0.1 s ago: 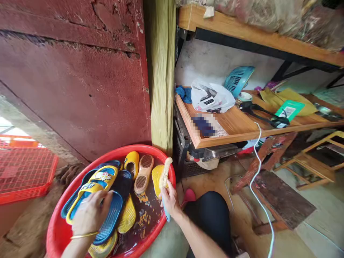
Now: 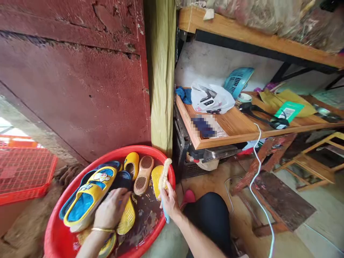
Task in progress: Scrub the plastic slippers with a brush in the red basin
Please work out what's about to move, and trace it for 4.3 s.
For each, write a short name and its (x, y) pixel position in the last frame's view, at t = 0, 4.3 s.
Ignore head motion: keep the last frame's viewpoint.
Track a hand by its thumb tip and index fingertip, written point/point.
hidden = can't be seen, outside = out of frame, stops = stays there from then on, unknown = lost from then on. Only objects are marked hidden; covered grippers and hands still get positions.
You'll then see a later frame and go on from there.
scrub brush with blue handle: (164, 185) (156, 185)
dark blue slide slipper: (119, 190) (110, 210)
right hand: (162, 188)/(164, 182) (156, 198)/(153, 187)

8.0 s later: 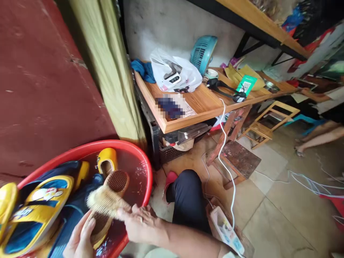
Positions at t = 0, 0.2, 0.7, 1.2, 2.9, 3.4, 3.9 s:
scrub brush with blue handle: (116, 206) (122, 187) (120, 186) (125, 184) (140, 195) (133, 197) (125, 183)
tan plastic slipper: (107, 206) (100, 211) (98, 213) (101, 211) (118, 204) (125, 200) (117, 201)
left hand: (95, 218)/(94, 211) (95, 219)/(94, 211) (91, 222)/(92, 214) (91, 224)/(93, 214) (108, 211)/(107, 203) (120, 211)/(121, 209) (116, 211)/(110, 206)
right hand: (128, 225)/(121, 210) (129, 200)/(121, 190) (127, 197)/(120, 187) (130, 200)/(122, 192) (141, 201)/(137, 188) (139, 207)/(130, 195) (134, 199)/(124, 192)

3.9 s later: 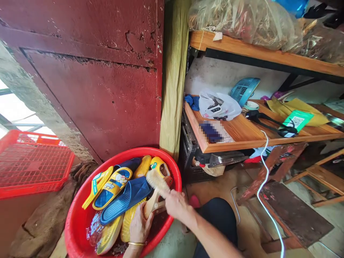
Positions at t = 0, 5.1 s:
scrub brush with blue handle: (163, 188) (157, 204)
tan plastic slipper: (155, 201) (151, 207)
left hand: (151, 211)/(146, 205) (144, 221)/(139, 207)
right hand: (168, 205)/(160, 195) (161, 223)/(157, 212)

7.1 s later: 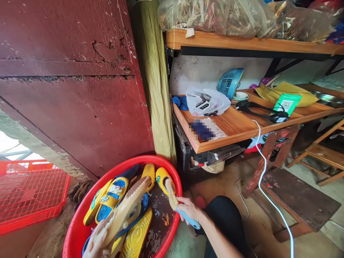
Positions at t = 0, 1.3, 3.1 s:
scrub brush with blue handle: (177, 205) (177, 207) (157, 216)
tan plastic slipper: (126, 208) (132, 184) (132, 184)
yellow child's slipper with green label: (137, 235) (151, 216) (143, 221)
left hand: (102, 223)/(105, 211) (149, 240)/(150, 221) (143, 230)/(143, 224)
right hand: (177, 209)/(171, 205) (175, 208)/(172, 201) (164, 235)/(156, 222)

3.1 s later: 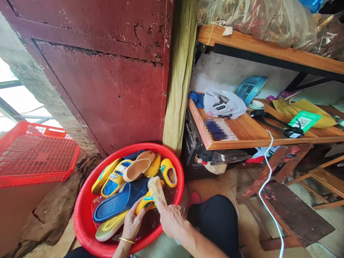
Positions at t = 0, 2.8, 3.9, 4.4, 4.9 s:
scrub brush with blue handle: (160, 199) (163, 215) (173, 196) (173, 199) (172, 201)
yellow child's slipper with green label: (148, 200) (155, 200) stops
left hand: (148, 207)/(147, 203) (155, 200)/(157, 199) (151, 213)/(149, 203) (155, 215)/(153, 203) (157, 219)/(155, 204)
right hand: (165, 215)/(159, 203) (163, 218)/(162, 216) (172, 205)/(167, 193) unknown

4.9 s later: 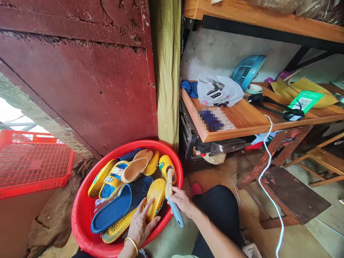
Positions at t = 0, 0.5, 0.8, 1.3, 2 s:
yellow child's slipper with green label: (155, 199) (155, 199) (155, 200) (155, 205) (155, 206)
left hand: (157, 216)/(154, 201) (158, 217)/(150, 199) (158, 218)/(149, 198) (152, 213)/(146, 200) (151, 217)/(150, 204)

